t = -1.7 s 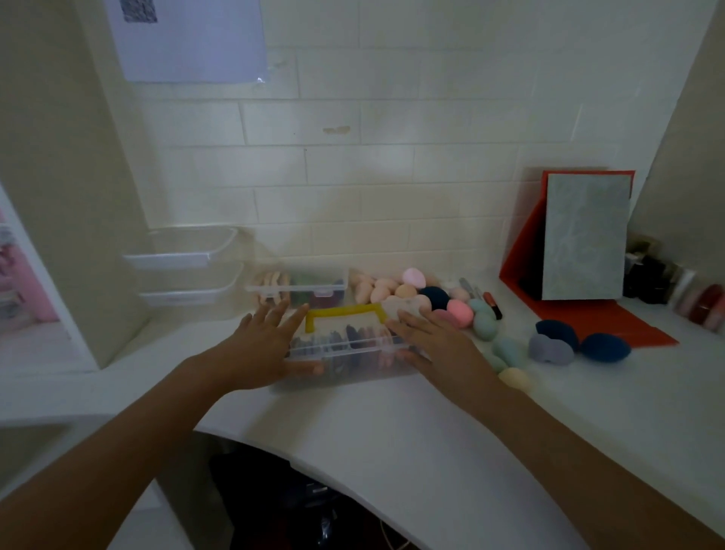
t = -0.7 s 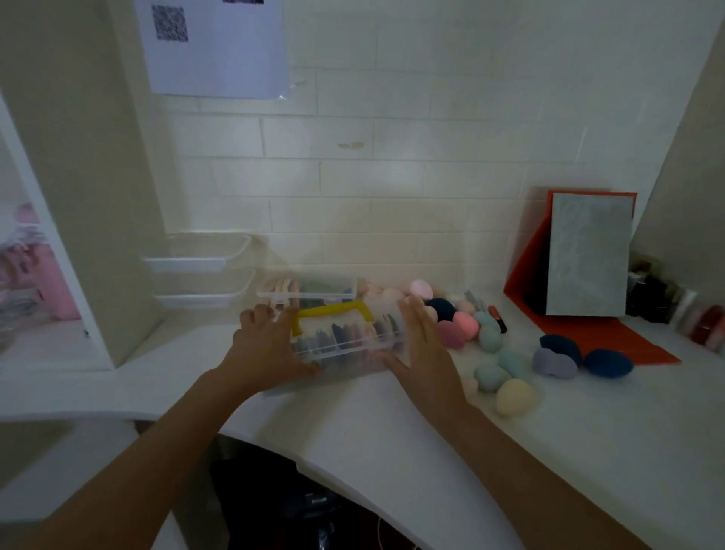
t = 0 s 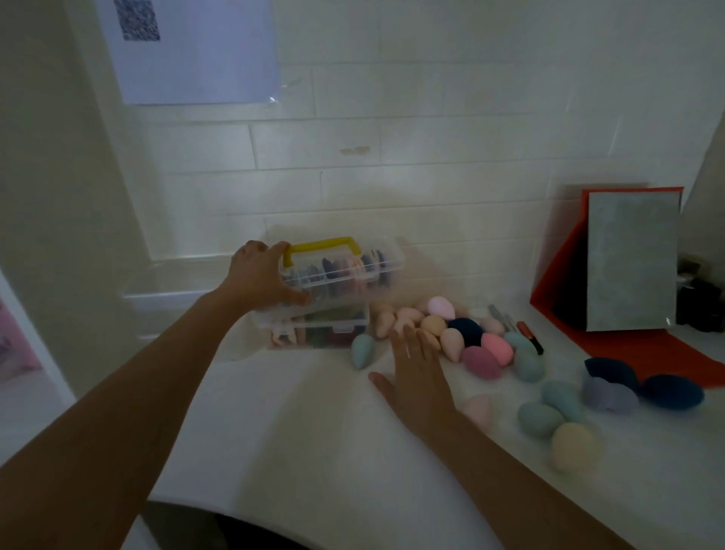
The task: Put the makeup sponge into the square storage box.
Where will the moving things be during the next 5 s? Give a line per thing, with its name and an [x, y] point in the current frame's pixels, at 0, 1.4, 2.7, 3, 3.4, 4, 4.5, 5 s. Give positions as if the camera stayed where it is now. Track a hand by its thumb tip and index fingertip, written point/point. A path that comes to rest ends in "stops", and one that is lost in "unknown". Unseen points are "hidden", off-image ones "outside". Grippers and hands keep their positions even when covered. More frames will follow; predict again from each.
clear case with yellow handle: [334, 272] [326, 286] stops
clear storage box with hinged lid: [181, 293] [189, 292] [352, 420] [395, 452] [382, 430] [391, 428] [392, 432] [397, 443]
left hand: [314, 298]/[289, 245] [223, 308]/[218, 268] [408, 431]/[412, 387] [470, 485]/[455, 426] [350, 468]/[335, 383] [361, 458]/[336, 437] [373, 453]/[358, 408] [383, 446]/[372, 385]
right hand: [370, 383]/[394, 341] [375, 373]/[383, 345] [402, 462]/[402, 349] [428, 499]/[421, 378] [421, 463]/[426, 408] [437, 443]/[446, 405] [469, 489]/[453, 428] [424, 448]/[433, 376]

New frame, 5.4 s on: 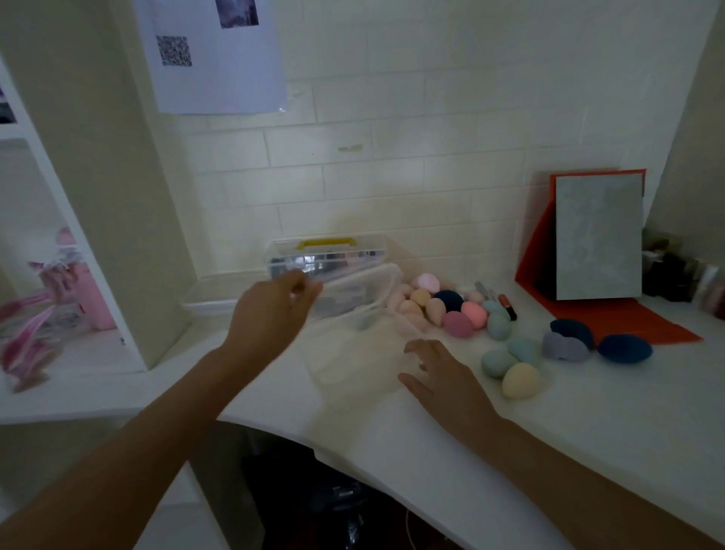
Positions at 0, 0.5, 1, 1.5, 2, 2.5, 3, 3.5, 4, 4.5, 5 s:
clear storage box with hinged lid: [357, 352] [340, 366] [323, 368] [312, 363] [354, 368] [395, 373] [406, 371] [411, 369] [418, 369] [428, 379] [433, 380]
mint green makeup sponge: [361, 312] [361, 312] [361, 312] [357, 321] [329, 334] [351, 357] [353, 366] [357, 368] [361, 368] [371, 358] [374, 360]
mint green makeup sponge: [498, 364] [498, 364] [498, 364] [498, 364] [498, 364] [498, 364] [496, 364] [493, 364] [445, 291] [385, 376] [382, 382]
left hand: [320, 277]/[311, 293] [267, 318]/[263, 306] [250, 348]/[250, 329] [244, 338]/[243, 311] [287, 335]/[289, 310] [352, 353]/[358, 334] [352, 368]/[363, 336] [353, 371]/[364, 339] [357, 371]/[368, 339] [369, 368]/[380, 335] [392, 357]/[387, 354]
right hand: [399, 371]/[401, 347] [386, 379]/[392, 367] [389, 334]/[381, 327] [372, 329]/[355, 311] [330, 336]/[330, 324] [351, 360]/[353, 359] [385, 345]/[376, 341] [496, 374]/[485, 350] [431, 279]/[431, 280] [393, 382]/[379, 361] [389, 386]/[383, 364]

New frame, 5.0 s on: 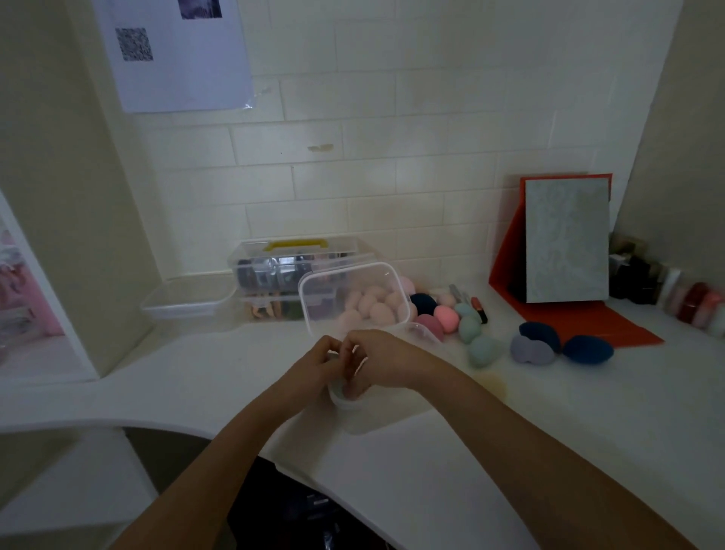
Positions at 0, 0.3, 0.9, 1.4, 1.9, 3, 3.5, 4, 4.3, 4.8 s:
mint green makeup sponge: [484, 350] [478, 349] [467, 346] [364, 367] [346, 393] [350, 417] stops
mint green makeup sponge: [469, 329] [469, 329] [469, 329] [469, 329] [469, 329] hidden [373, 369] [360, 366] stops
left hand: [355, 363]/[351, 359] [352, 384]/[352, 362] [337, 384]/[347, 359] [338, 383]/[346, 356] [340, 378]/[348, 360] [354, 389]/[348, 363] [359, 388]/[352, 358] [362, 392]/[347, 354] [364, 381]/[362, 339] [360, 385]/[370, 359]
right hand: [351, 392]/[344, 369] [376, 351]/[375, 343] [476, 340]/[464, 331] [376, 370]/[360, 352] [350, 404]/[347, 394] [485, 324]/[487, 304] [367, 374]/[362, 358] [362, 366]/[350, 354] [358, 365]/[363, 353] [445, 290]/[437, 279]

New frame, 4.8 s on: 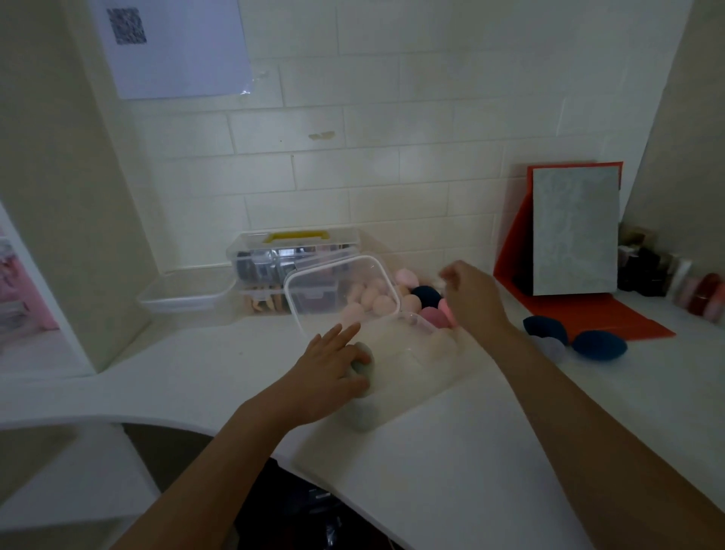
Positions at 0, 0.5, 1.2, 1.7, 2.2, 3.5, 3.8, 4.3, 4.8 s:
clear storage box with hinged lid: [406, 372] [403, 369] [407, 369] [404, 375] [402, 378] [370, 366] [373, 369] [374, 373] [374, 375]
mint green makeup sponge: [472, 308] [471, 309] [418, 289] [375, 370] [364, 366] [336, 368] stops
dark rose makeup sponge: [433, 319] [433, 319] [433, 319] [433, 319] [433, 319] [423, 320] [415, 292] [369, 377] [366, 390]
left hand: [365, 379]/[374, 353] [365, 381]/[373, 355] [369, 382]/[373, 355] [372, 373]/[377, 346] [372, 373]/[370, 355] [345, 371]/[353, 371] [346, 370]/[355, 366] [353, 369]/[356, 367] [354, 370]/[353, 362]
right hand: [450, 282]/[442, 271] [479, 315]/[477, 300] [418, 290]/[415, 278] [368, 368]/[363, 354] [367, 377]/[367, 348] [421, 314]/[432, 312] [409, 297]/[411, 283] [361, 368]/[352, 365] [350, 379]/[362, 369]

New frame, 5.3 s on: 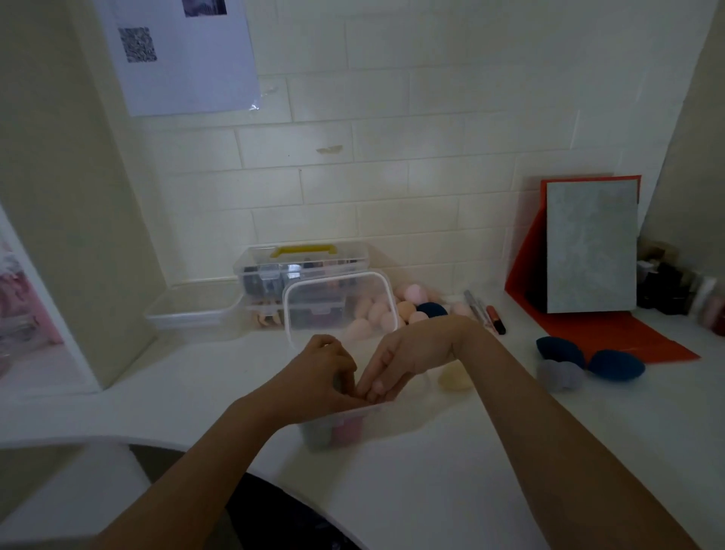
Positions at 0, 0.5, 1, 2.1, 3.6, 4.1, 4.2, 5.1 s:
clear storage box with hinged lid: [365, 403] [368, 390] [365, 392] [359, 400] [354, 373] [356, 381] stops
mint green makeup sponge: [339, 386] [334, 381] [339, 383] [334, 386] [329, 368] [330, 369] [330, 369] hidden
bright pink makeup sponge: [463, 335] [462, 335] [371, 331] [350, 370] [340, 354] [343, 358] [340, 356] [337, 347]
pale pink makeup sponge: [416, 294] [416, 294] [416, 294] [416, 294] [415, 290] [360, 339] [357, 356] [344, 361]
left hand: [373, 403]/[348, 397] [362, 401]/[345, 391] [361, 394]/[357, 378] [353, 387]/[348, 376] [347, 375]/[355, 341] [351, 372]/[355, 339] [353, 373]/[355, 341] [371, 376]/[354, 343]
right hand: [376, 386]/[359, 392] [445, 321]/[462, 310] [367, 340]/[365, 323] [348, 368]/[348, 365] [409, 302]/[421, 286] [361, 359]/[346, 336] [363, 368]/[349, 350] [357, 368]/[355, 370]

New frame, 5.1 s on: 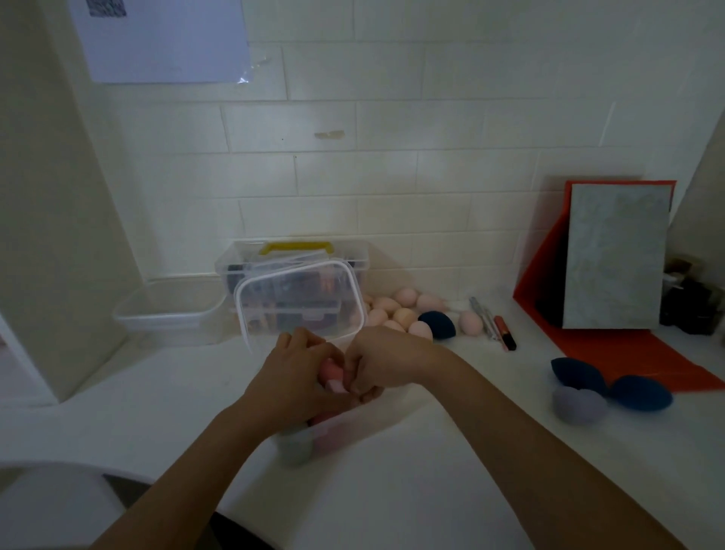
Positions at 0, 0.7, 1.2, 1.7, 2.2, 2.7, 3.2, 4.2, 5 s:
clear storage box with hinged lid: [349, 406] [347, 399] [348, 397] [347, 397] [349, 399] [348, 404] [347, 407] [350, 408] [369, 435]
bright pink makeup sponge: [331, 371] [335, 371] [336, 373] [335, 373] [336, 372] [335, 372] [332, 370] [335, 368] [362, 400]
pale pink makeup sponge: [338, 386] [341, 388] [341, 387] [342, 387] [341, 386] [338, 385] [334, 383] [338, 379] [366, 417]
peach makeup sponge: [404, 318] [404, 318] [404, 318] [393, 325] [383, 312] [365, 388] [352, 398] [360, 417] [382, 460]
left hand: [368, 404]/[350, 359] [362, 398]/[352, 353] [363, 397]/[353, 353] [363, 399]/[353, 353] [362, 399]/[352, 354] [357, 393]/[349, 353] [349, 384]/[347, 351] [360, 379]/[343, 353] [390, 425]/[376, 379]
right hand: [352, 391]/[350, 392] [455, 313]/[443, 305] [413, 318]/[415, 318] [397, 327]/[382, 318] [377, 323]/[362, 304] [371, 394]/[353, 375] [357, 399]/[348, 383] [382, 386]/[362, 391] [552, 397]/[545, 381]

